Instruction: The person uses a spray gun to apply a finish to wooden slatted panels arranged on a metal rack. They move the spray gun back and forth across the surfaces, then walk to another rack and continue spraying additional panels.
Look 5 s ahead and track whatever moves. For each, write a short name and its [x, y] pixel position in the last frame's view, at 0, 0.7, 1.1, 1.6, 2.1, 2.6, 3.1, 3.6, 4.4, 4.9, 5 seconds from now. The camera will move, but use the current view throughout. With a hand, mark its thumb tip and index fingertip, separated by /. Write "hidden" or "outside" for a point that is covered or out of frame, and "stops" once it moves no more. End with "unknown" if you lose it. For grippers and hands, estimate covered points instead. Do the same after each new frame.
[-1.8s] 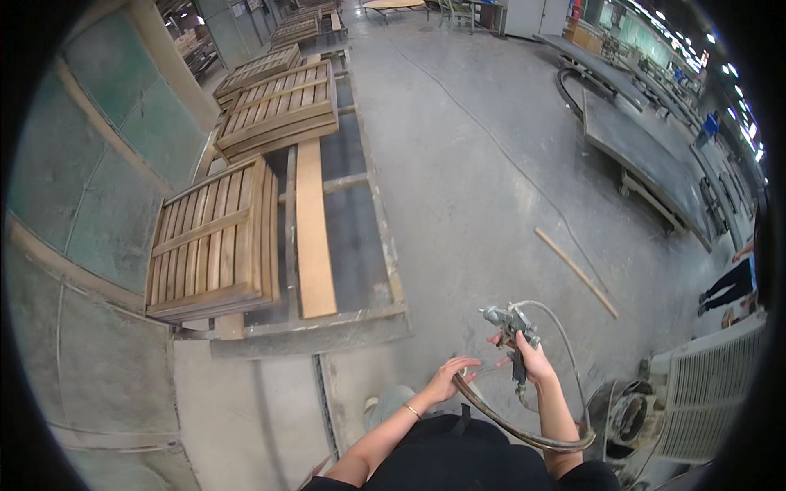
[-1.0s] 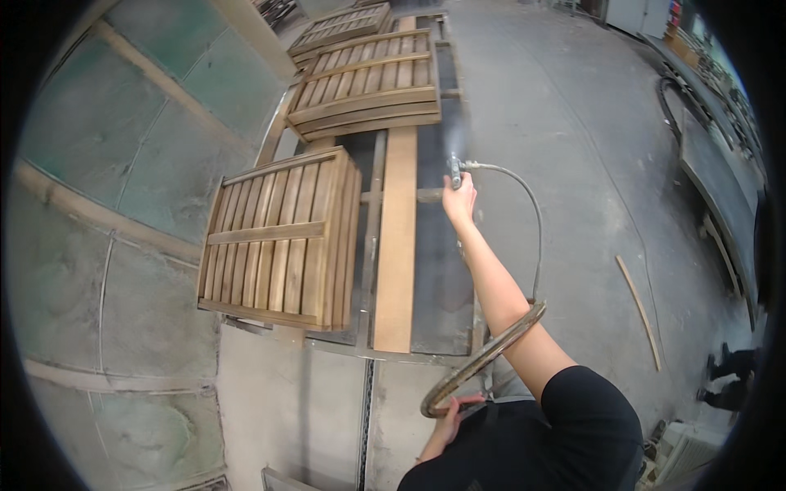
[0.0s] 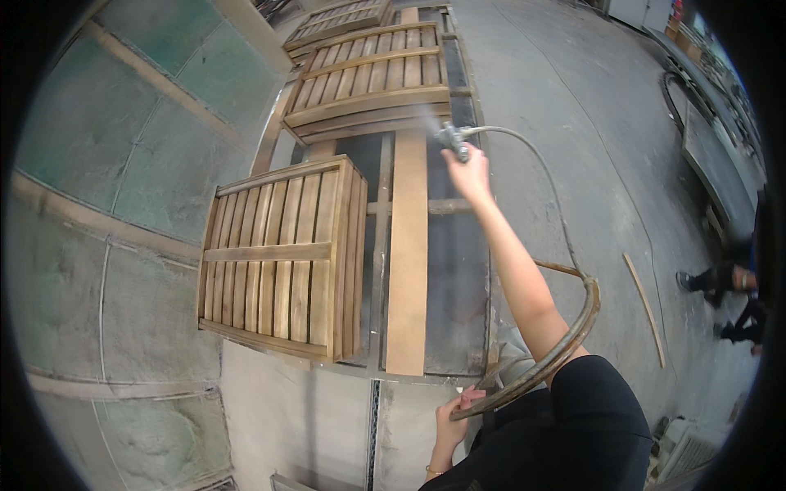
grey metal spray gun: [452, 139] [332, 143] [362, 138] [460, 271] [465, 230] [434, 261] [359, 131] [239, 147] [209, 281] hidden hidden
stained spray hose: [567, 344] [515, 289] [560, 257] [619, 323] [626, 305] [627, 259] [637, 180] [568, 320] [598, 451] [623, 274] [633, 269]
left hand: [467, 393]/[478, 394] [481, 392]/[485, 383] [498, 358]/[503, 353] [535, 359]/[534, 356] [539, 355]/[537, 351] [536, 330]/[536, 321] [532, 307]/[531, 291] [504, 423]/[510, 413] [493, 463]/[497, 456] [499, 406]/[498, 392] [507, 402]/[505, 392]
right hand: [444, 154]/[452, 149] [328, 155]/[337, 144] [361, 153]/[365, 140] [466, 287]/[458, 277] [464, 247]/[468, 245] [440, 283]/[444, 279] [359, 150]/[373, 136] [251, 168]/[255, 146] [200, 305]/[223, 271] unknown

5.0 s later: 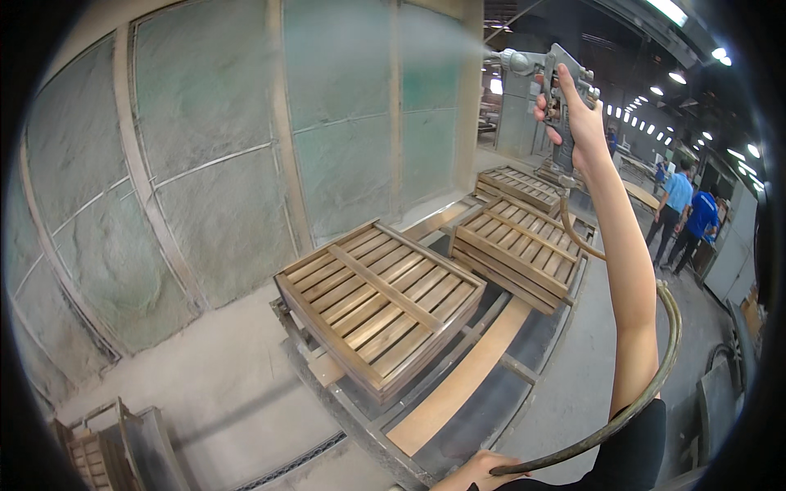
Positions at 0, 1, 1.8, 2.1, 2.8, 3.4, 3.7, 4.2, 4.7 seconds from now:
grey metal spray gun: [558, 83] [644, 105] [575, 191] [446, 284] [498, 233] [464, 234] [475, 213] [410, 236] [428, 211]
stained spray hose: [639, 406] [705, 382] [690, 357] [646, 335] [660, 344] [630, 335] [622, 332] [602, 313] [571, 304]
left hand: [516, 479]/[516, 473] [686, 131]/[684, 131] [587, 443]/[596, 419] [574, 427]/[578, 412] [558, 445]/[564, 426] [538, 437]/[541, 419] [524, 435]/[525, 419] [522, 421]/[523, 403] [495, 412]/[495, 396]
right hand: [560, 68]/[542, 80] [672, 130]/[660, 121] [582, 166]/[562, 192] [447, 263]/[445, 284] [486, 230]/[495, 240] [452, 223]/[461, 234] [463, 216]/[470, 218] [406, 221]/[415, 238] [417, 198]/[426, 211]

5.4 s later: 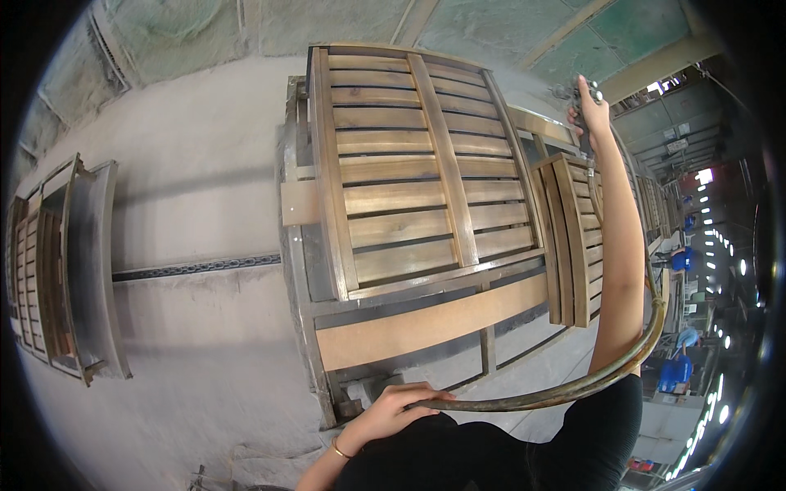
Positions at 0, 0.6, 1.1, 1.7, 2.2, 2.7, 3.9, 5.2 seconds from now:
grey metal spray gun: [581, 101] [492, 40] [620, 115] [667, 292] [601, 251] [590, 157] [597, 123] [650, 324]
stained spray hose: [596, 383] [583, 376] [582, 459] [624, 464] [667, 327] [655, 263] [644, 248] [631, 422]
left hand: [438, 412]/[451, 395] [432, 416]/[445, 399] [434, 458]/[452, 450] [544, 439]/[562, 435] [623, 359]/[627, 348] [626, 316]/[623, 307] [622, 307]/[618, 304] [608, 385]/[616, 380]
right hand: [578, 75]/[577, 93] [494, 11]/[485, 39] [615, 101]/[601, 111] [659, 294]/[658, 292] [601, 264]/[599, 257] [588, 163]/[584, 164] [595, 127]/[591, 131] [647, 324]/[645, 328]

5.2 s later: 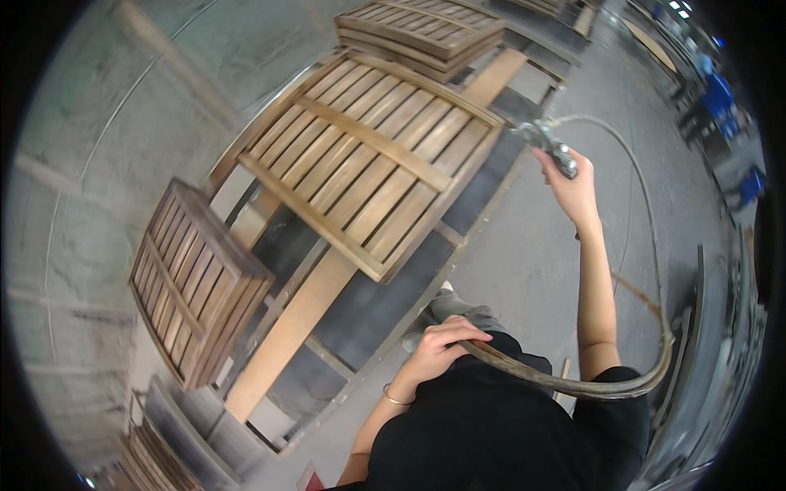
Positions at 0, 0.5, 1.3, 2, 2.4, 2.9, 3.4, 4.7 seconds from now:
grey metal spray gun: [549, 146] [614, 256] [552, 250] [545, 264] [586, 198] [511, 279] [521, 97] [478, 145]
stained spray hose: [602, 390] [579, 417] [655, 356] [667, 321] [672, 318] [663, 282] [720, 256] outside
left hand: [476, 350]/[487, 334] [505, 349]/[521, 344] [579, 368]/[591, 354] [602, 353]/[611, 338] [611, 340]/[618, 325] [598, 333]/[603, 316] [622, 314]/[631, 293] [475, 489]/[500, 486]
right hand: [541, 153]/[549, 160] [610, 257]/[607, 270] [548, 265]/[549, 254] [545, 279]/[545, 280] [585, 211]/[585, 217] [518, 294]/[514, 289] [504, 92]/[515, 78] [434, 123]/[483, 124]

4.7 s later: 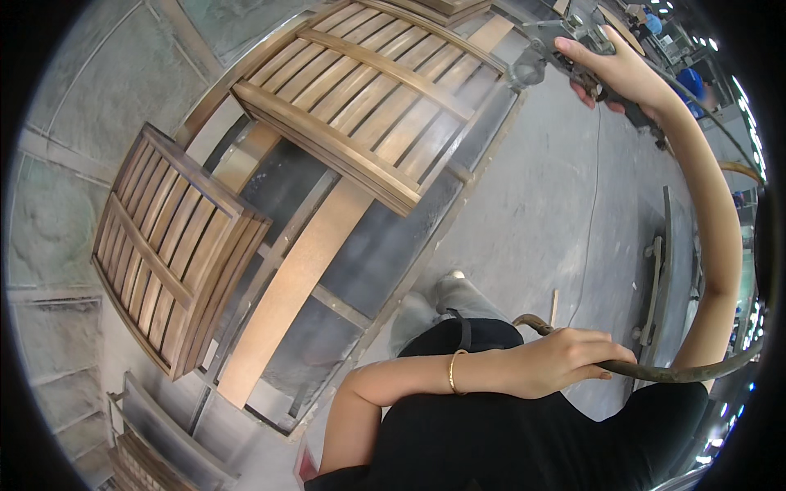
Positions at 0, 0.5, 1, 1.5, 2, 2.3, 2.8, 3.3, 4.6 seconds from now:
grey metal spray gun: [572, 59] [569, 15] [485, 13] outside outside outside outside outside outside
stained spray hose: [712, 371] [719, 308] [712, 195] [708, 158] [682, 97] [673, 71] [597, 27] [637, 51] [583, 18]
left hand: [600, 378]/[631, 357] [603, 324]/[631, 303] [618, 251]/[637, 225] [609, 216]/[623, 191] [607, 171]/[612, 147] [596, 154]/[603, 130] [567, 125]/[561, 99] [580, 135]/[582, 106] [591, 63]/[584, 56]
right hand: [549, 33]/[569, 47] [547, 15]/[568, 30] [474, 0]/[487, 15] outside outside outside outside outside outside

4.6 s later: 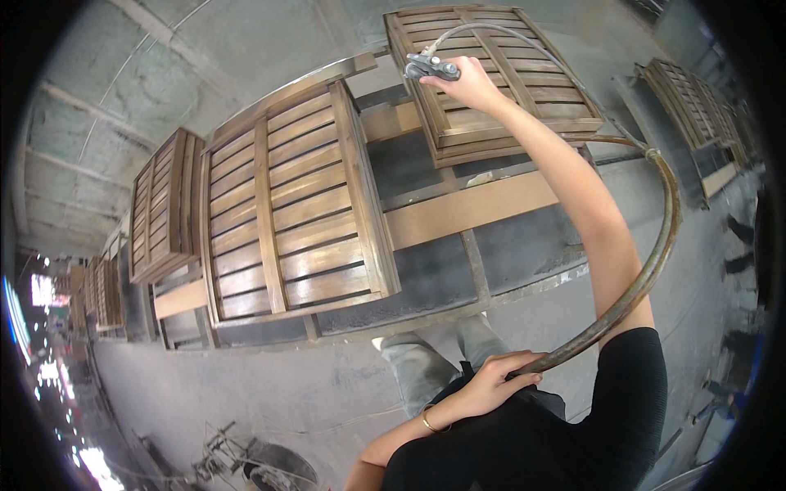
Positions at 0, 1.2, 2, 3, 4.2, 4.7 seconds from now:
grey metal spray gun: [430, 69] [503, 125] [491, 77] [577, 257] [344, 126] [283, 64]
stained spray hose: [645, 282] [710, 254] [706, 262] [604, 458] [738, 334] [683, 210]
left hand: [536, 379]/[547, 357] [621, 353]/[629, 331] [602, 352]/[612, 330] [523, 424]/[549, 418] [485, 387]/[502, 372] [483, 370]/[499, 361]
right hand: [424, 83]/[436, 75] [505, 140]/[506, 128] [492, 102]/[490, 93] [573, 266]/[573, 272] [348, 142]/[356, 111] [291, 73]/[295, 55]

